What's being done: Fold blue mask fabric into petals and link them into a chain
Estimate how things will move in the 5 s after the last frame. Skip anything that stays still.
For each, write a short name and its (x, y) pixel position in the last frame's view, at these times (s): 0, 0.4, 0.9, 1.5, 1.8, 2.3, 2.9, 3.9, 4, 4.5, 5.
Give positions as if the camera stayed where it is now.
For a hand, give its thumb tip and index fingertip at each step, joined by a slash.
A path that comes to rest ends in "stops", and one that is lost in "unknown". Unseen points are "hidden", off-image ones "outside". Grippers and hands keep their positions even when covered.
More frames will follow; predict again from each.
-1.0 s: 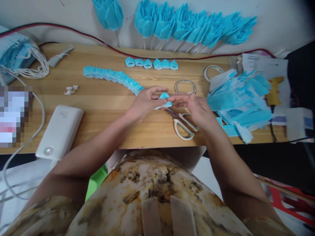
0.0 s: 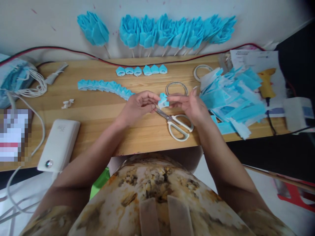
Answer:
folded blue fabric petal: (163, 100) (162, 103) (163, 105) (162, 106) (161, 105) (156, 98) (154, 95) (154, 99) (154, 99) (155, 100) (152, 99)
left hand: (160, 108)/(158, 102) (156, 105)/(160, 105) (164, 108)/(162, 111) (164, 107)/(160, 105) (162, 109)/(160, 91) (158, 100)/(155, 83) (155, 98)/(151, 80) (154, 99)/(150, 104) (154, 99)/(150, 105) (155, 101)/(151, 106) (155, 98)/(152, 103)
right hand: (199, 86)/(166, 101) (193, 87)/(165, 102) (190, 92)/(165, 104) (192, 93)/(163, 107) (191, 94)/(163, 106) (184, 103)/(163, 106) (173, 105)/(156, 102) (168, 101)/(164, 103) (166, 102)/(162, 104) (162, 103)/(161, 110) (158, 105)/(154, 105)

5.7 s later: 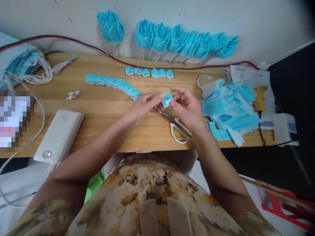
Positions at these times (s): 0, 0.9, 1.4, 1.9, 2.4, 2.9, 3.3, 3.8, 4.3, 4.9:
folded blue fabric petal: (167, 100) (161, 94) (161, 95) (161, 97) (161, 98) (161, 98) (158, 97) (163, 98) stops
left hand: (171, 96)/(163, 107) (160, 96)/(159, 96) (160, 97)/(161, 97) (160, 99)/(162, 104) (161, 100)/(162, 104) (160, 100)/(161, 103) (159, 97)/(160, 100) (162, 99)/(161, 104) (161, 102)/(161, 106) (161, 103)/(161, 107)
right hand: (167, 101)/(168, 91) (166, 113)/(163, 112) (170, 109)/(168, 111) (171, 94)/(168, 98) (168, 97)/(165, 102) (166, 98)/(162, 101) (166, 101)/(158, 97) (162, 99)/(160, 87) (169, 92)/(161, 88) (174, 88)/(167, 88)

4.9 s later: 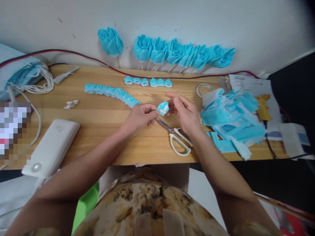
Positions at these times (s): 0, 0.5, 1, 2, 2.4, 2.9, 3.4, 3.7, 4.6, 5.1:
left hand: (159, 113)/(158, 117) (160, 111)/(157, 113) (160, 111)/(158, 114) (158, 106)/(155, 112) (160, 110)/(155, 113) (161, 113)/(156, 116) (163, 112)/(159, 116) (160, 112)/(158, 116) (157, 108)/(156, 111) (157, 110)/(157, 113)
right hand: (171, 98)/(164, 97) (161, 110)/(159, 100) (162, 106)/(161, 100) (161, 109)/(160, 98) (161, 113)/(158, 100) (159, 112)/(158, 100) (163, 106)/(163, 98) (162, 106)/(163, 97) (162, 110)/(161, 113) (162, 111)/(164, 115)

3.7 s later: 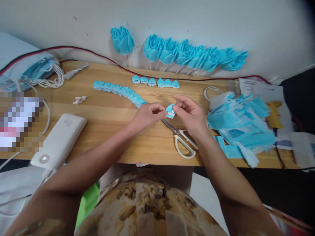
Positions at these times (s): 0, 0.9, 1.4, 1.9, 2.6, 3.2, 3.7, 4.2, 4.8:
folded blue fabric petal: (170, 111) (167, 104) (168, 105) (167, 104) (167, 104) (170, 102) (172, 104) (172, 106) (170, 106)
left hand: (167, 113)/(164, 116) (164, 109)/(162, 111) (164, 110)/(164, 113) (164, 107)/(161, 109) (163, 107)/(161, 111) (165, 110)/(166, 113) (164, 111)/(166, 110) (162, 111)/(165, 112) (163, 109)/(164, 112)
right hand: (169, 106)/(171, 98) (169, 111)/(167, 114) (169, 112)/(170, 116) (173, 105)/(173, 110) (169, 110)/(171, 113) (172, 109)/(174, 113) (170, 111)/(171, 116) stops

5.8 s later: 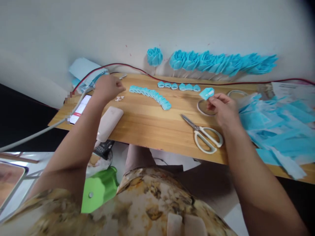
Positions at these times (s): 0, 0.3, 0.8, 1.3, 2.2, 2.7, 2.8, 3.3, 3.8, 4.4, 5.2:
folded blue fabric petal: (207, 94) (205, 94) (205, 94) (204, 93) (202, 95) (202, 95) (200, 96) (195, 99) (176, 101) (179, 108) (183, 98)
left hand: (123, 88)/(122, 90) (114, 97)/(117, 98) (129, 99)/(132, 101) unknown
right hand: (208, 100)/(210, 100) (204, 100)/(208, 101) (205, 99)/(209, 100) (204, 100)/(208, 100) (203, 102)/(206, 102) (200, 101)/(205, 103) (200, 101)/(204, 104) (196, 104)/(198, 106) (179, 106)/(182, 108) (185, 104)/(184, 108) (186, 101)/(188, 106)

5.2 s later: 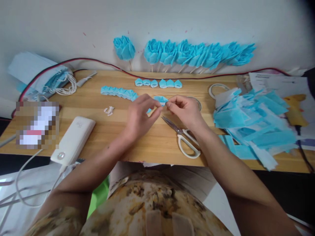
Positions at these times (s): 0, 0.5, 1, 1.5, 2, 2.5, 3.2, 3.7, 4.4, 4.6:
left hand: (158, 104)/(158, 108) (157, 106)/(160, 106) (156, 106)/(158, 109) (156, 107)/(158, 110) (157, 108)/(158, 110) (153, 105)/(154, 109) (99, 106)/(98, 107) (110, 104)/(109, 105) (126, 114)/(132, 109) (136, 117)/(141, 114)

